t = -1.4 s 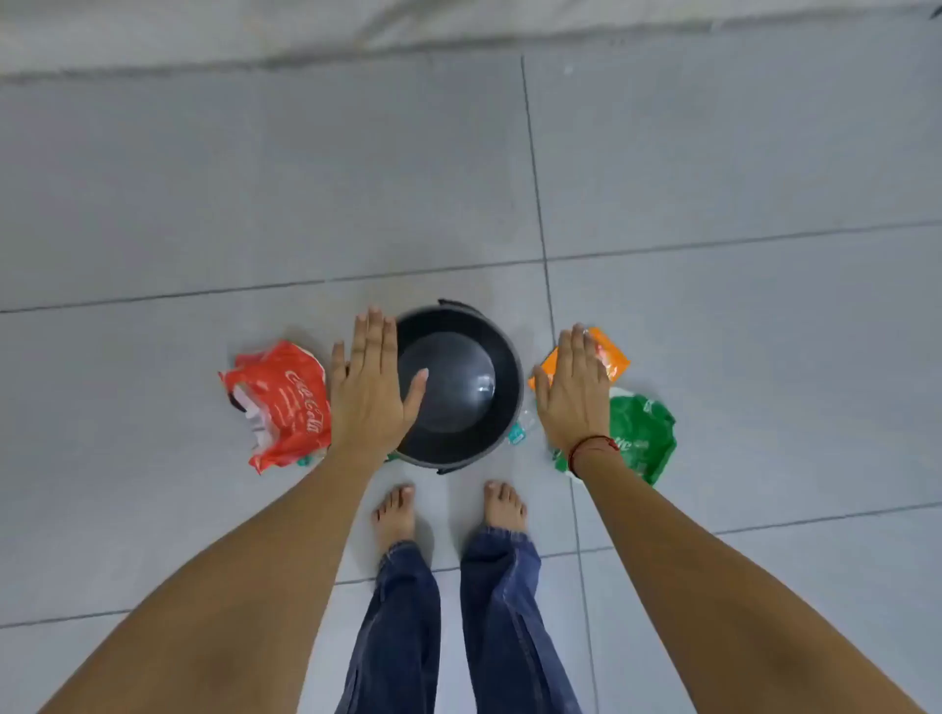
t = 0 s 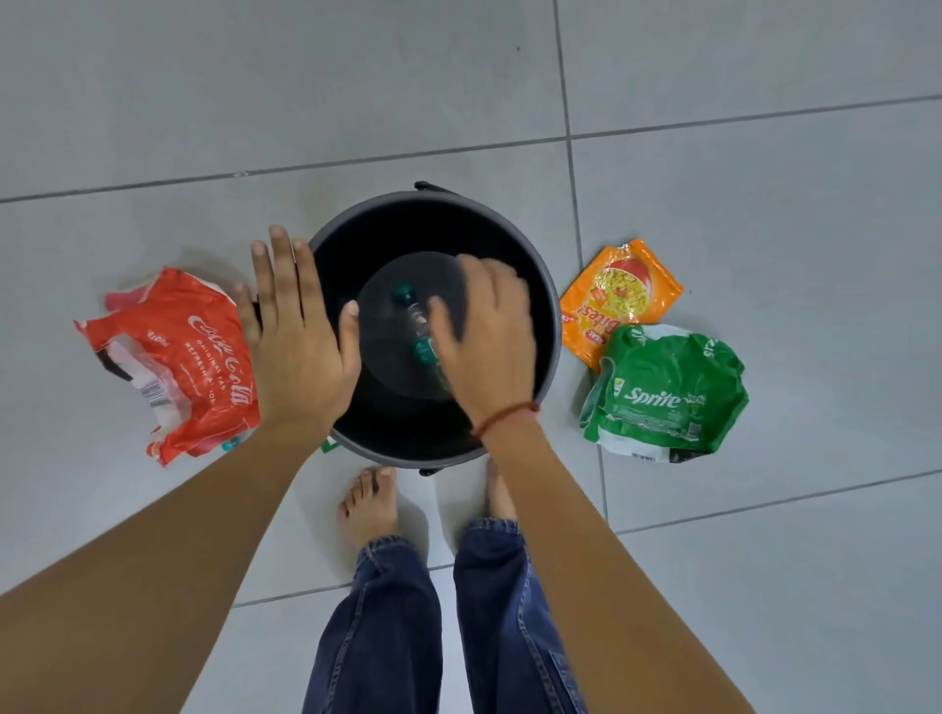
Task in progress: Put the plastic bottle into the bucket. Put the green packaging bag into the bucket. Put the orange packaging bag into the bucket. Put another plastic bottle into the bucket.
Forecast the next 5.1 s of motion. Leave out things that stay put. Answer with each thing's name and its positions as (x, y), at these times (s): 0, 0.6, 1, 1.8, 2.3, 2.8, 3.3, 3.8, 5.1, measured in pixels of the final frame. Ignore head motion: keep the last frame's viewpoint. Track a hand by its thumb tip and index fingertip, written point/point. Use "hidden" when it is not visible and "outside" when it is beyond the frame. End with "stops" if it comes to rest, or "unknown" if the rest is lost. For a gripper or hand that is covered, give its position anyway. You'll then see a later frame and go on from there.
green Sprite packaging bag: (665, 393) (649, 389) (543, 337) (421, 335) stops
orange snack packet: (618, 299) (618, 299) (618, 299) (618, 299) (620, 267) (623, 227) (428, 302) (409, 329) (391, 376)
clear plastic bottle with teal label: (235, 442) (235, 442) (235, 442) (235, 442) (235, 442) (235, 442) (235, 442) (235, 442) (334, 408)
left hand: (347, 298)/(291, 240) (348, 298)/(289, 237) (332, 295)/(293, 240) (339, 295)/(293, 241) (346, 299)/(292, 239) (351, 298)/(295, 241) (337, 296)/(299, 240) (309, 306)/(271, 251) (376, 364)/(305, 321)
right hand: (440, 292)/(468, 252) (603, 369)/(619, 370) (460, 412)/(448, 380) (575, 222)/(578, 205) unknown

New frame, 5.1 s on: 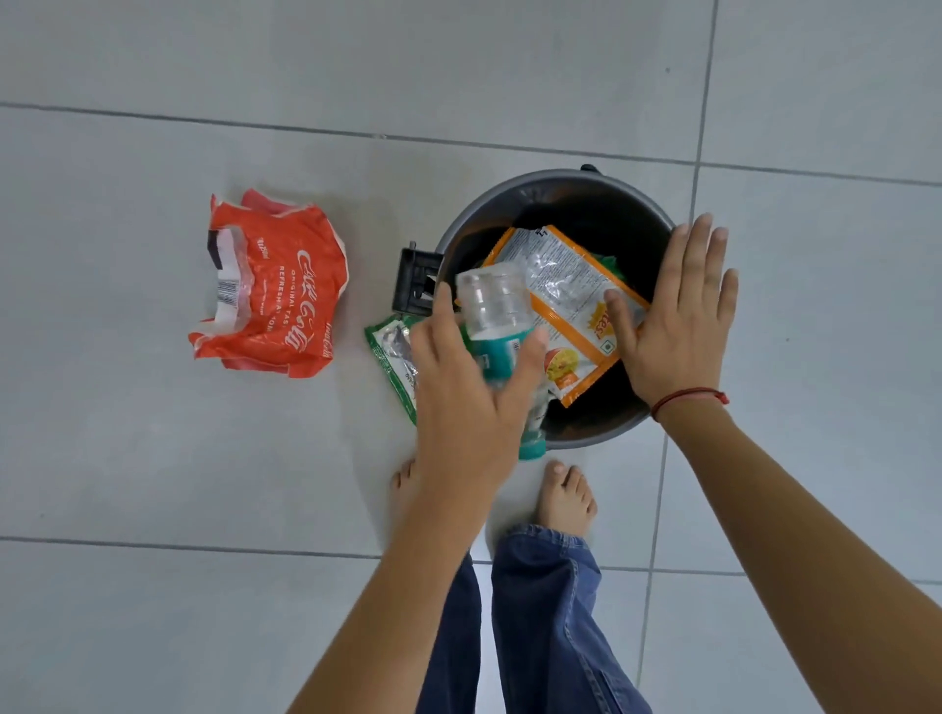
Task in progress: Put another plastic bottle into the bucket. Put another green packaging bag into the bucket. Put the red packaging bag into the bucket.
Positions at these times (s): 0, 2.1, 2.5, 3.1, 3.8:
clear plastic bottle with teal label: (503, 353) (485, 263) (485, 263) hidden hidden
red Coca-Cola packaging bag: (274, 287) (274, 287) (300, 282) (481, 263) (530, 302)
left hand: (550, 320)/(468, 270) (359, 359)/(331, 344) (335, 319)/(317, 326) (532, 351)/(503, 285) (570, 350)/(571, 279)
right hand: (616, 282)/(691, 222) (631, 278)/(695, 225) (631, 278)/(694, 226) (649, 277)/(692, 228) (641, 279)/(686, 231)

